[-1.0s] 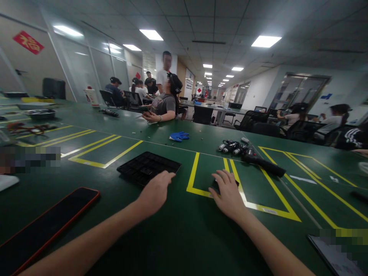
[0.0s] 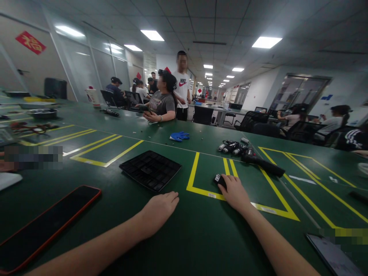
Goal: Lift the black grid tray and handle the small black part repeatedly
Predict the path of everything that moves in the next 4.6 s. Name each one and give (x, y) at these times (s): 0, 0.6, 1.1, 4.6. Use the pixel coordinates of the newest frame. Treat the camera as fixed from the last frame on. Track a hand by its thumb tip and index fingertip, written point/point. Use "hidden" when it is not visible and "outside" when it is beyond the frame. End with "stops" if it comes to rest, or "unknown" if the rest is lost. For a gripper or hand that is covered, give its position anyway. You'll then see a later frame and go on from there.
black grid tray: (151, 170) (153, 171) (153, 171) (184, 189)
left hand: (168, 209)/(181, 201) (158, 166)/(150, 168) (160, 172)/(150, 172) (175, 189)/(172, 182)
right hand: (220, 184)/(221, 175) (220, 184)/(221, 176) (217, 185)/(217, 177) (194, 203)/(188, 191)

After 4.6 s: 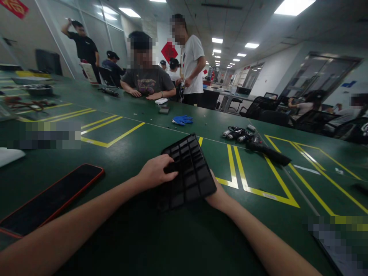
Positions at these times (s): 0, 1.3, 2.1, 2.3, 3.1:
black grid tray: (186, 173) (150, 149) (150, 149) (150, 149) (154, 145)
left hand: (176, 172)/(173, 165) (191, 261)/(210, 227) (168, 164)/(168, 165) (153, 139)/(152, 137) (151, 153)/(150, 142)
right hand: (195, 186)/(190, 175) (223, 170)/(225, 159) (224, 171)/(223, 162) stops

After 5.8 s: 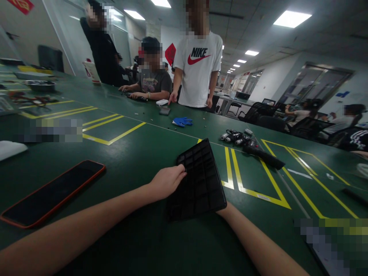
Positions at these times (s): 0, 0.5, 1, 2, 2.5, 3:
black grid tray: (197, 182) (192, 175) (189, 169) (156, 153) stops
left hand: (185, 174)/(183, 177) (179, 168)/(179, 168) (178, 171)/(180, 161) (173, 192)/(188, 185) (184, 243)/(202, 229) unknown

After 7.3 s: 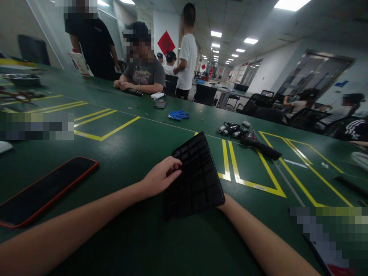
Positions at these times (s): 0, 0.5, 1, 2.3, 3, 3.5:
black grid tray: (194, 176) (190, 171) (186, 166) (137, 150) (137, 150) (143, 151)
small black handheld device: hidden hidden hidden (232, 166) (219, 162) (220, 161)
left hand: (180, 171)/(181, 170) (175, 166)/(175, 163) (174, 167)/(174, 157) (190, 202)/(200, 192) (168, 164)/(173, 165) (144, 151)/(146, 144)

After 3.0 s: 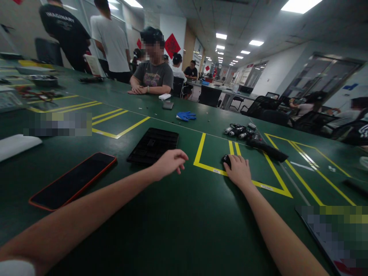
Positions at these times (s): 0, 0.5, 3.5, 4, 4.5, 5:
black grid tray: (154, 146) (156, 148) (214, 195) (211, 193) (197, 172) (168, 146)
small black handheld device: (227, 161) (228, 160) hidden hidden hidden (236, 170)
left hand: (182, 160)/(187, 161) (157, 148)/(158, 142) (198, 179)/(193, 182) (194, 178)/(194, 172) (187, 170)/(188, 160) (165, 137)/(166, 135)

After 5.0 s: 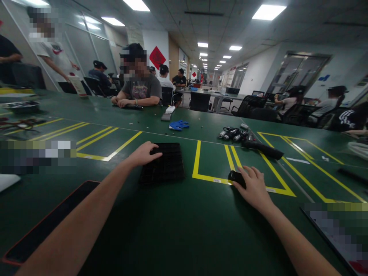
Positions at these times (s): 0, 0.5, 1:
small black handheld device: (237, 178) (244, 182) (239, 178)
left hand: (160, 154)/(160, 151) (193, 201)/(206, 192) (205, 226)/(214, 219)
right hand: (234, 181)/(235, 168) (207, 220)/(200, 199) (237, 179)/(237, 171)

